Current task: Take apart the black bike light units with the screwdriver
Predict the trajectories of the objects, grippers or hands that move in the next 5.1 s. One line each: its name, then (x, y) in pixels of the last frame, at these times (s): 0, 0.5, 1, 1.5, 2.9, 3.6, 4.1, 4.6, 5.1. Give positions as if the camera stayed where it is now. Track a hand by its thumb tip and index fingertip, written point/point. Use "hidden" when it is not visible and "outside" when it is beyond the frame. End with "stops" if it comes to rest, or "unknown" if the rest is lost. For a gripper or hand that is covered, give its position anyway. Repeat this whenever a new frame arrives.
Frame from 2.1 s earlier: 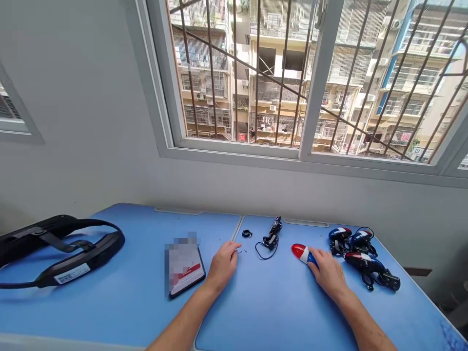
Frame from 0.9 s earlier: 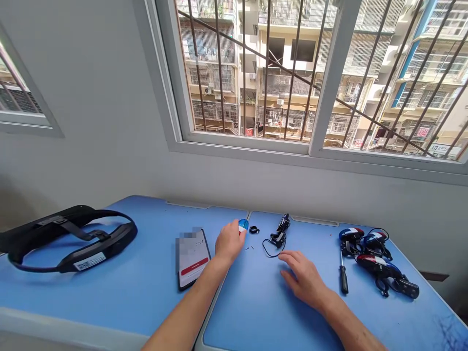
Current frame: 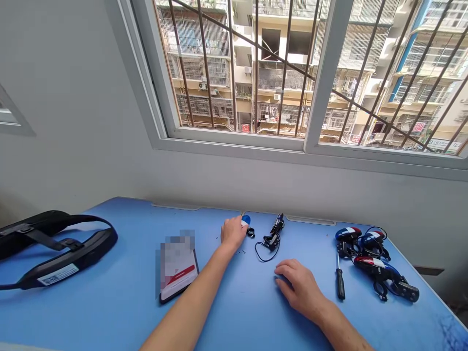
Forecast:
black light base with cable: (275, 232) (275, 232) (275, 232) (283, 226) (324, 237) (336, 238) stops
black bike light with tricolour cover and wired button: (374, 266) (374, 266) (374, 266) (374, 266) (374, 266) (374, 266) (374, 266) (374, 266) (406, 291)

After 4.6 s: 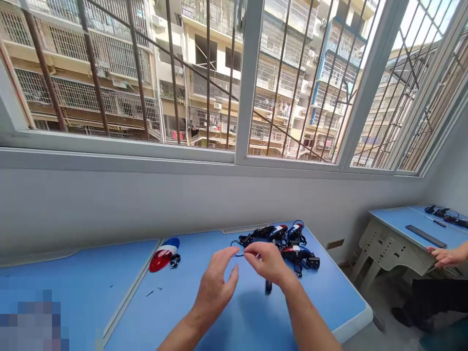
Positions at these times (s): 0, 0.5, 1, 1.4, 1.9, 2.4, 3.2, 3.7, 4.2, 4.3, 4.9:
black bike light with tricolour cover and wired button: (296, 253) (294, 255) (291, 260) (290, 255) (242, 286) (238, 294) (236, 289) (238, 287) (236, 280) stops
black-handled screwdriver: (268, 286) (268, 286) (268, 286) (268, 286) (268, 286) (268, 286) (264, 268) (266, 252) (264, 243) (260, 240) (239, 241)
left hand: (195, 262)/(201, 246) (193, 290)/(203, 288) (192, 292)/(200, 292) (196, 291)/(203, 290) (190, 307)/(204, 265) (186, 318)/(206, 288) (187, 315)/(202, 278) (193, 313)/(200, 290) (196, 302)/(199, 286) (196, 303)/(200, 285) (196, 305)/(203, 276)

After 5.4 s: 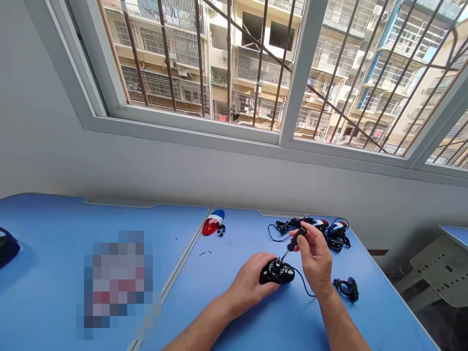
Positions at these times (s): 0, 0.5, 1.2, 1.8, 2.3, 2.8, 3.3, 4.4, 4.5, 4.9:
left hand: (232, 284)/(240, 262) (232, 285)/(240, 260) (236, 280)/(244, 258) (237, 280)/(244, 262) (238, 280)/(245, 264) (238, 280)/(244, 268) (239, 275)/(247, 262) (240, 267)/(245, 268) stops
right hand: (259, 236)/(260, 223) (256, 238)/(256, 224) (252, 240)/(254, 222) (250, 238)/(248, 223) (248, 235)/(249, 221) (249, 235)/(247, 220) (251, 236)/(248, 222) stops

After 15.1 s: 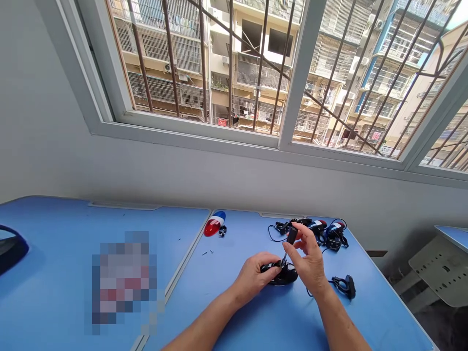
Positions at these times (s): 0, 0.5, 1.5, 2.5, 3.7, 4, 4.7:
black bike light with tricolour cover and wired button: (281, 273) (281, 273) (281, 272) (276, 271) stops
black-handled screwdriver: (290, 241) (289, 241) (295, 236) (315, 258) (313, 265) stops
left hand: (240, 266)/(246, 267) (240, 266)/(246, 268) (240, 266)/(245, 268) (234, 258)/(237, 258) (233, 257)/(238, 255) (234, 255)/(238, 254) (236, 253)/(238, 249)
right hand: (246, 241)/(251, 223) (246, 242)/(251, 222) (255, 237)/(260, 220) (266, 248)/(270, 248) (239, 264)/(232, 254) (238, 263)/(230, 254) (235, 255)/(231, 257)

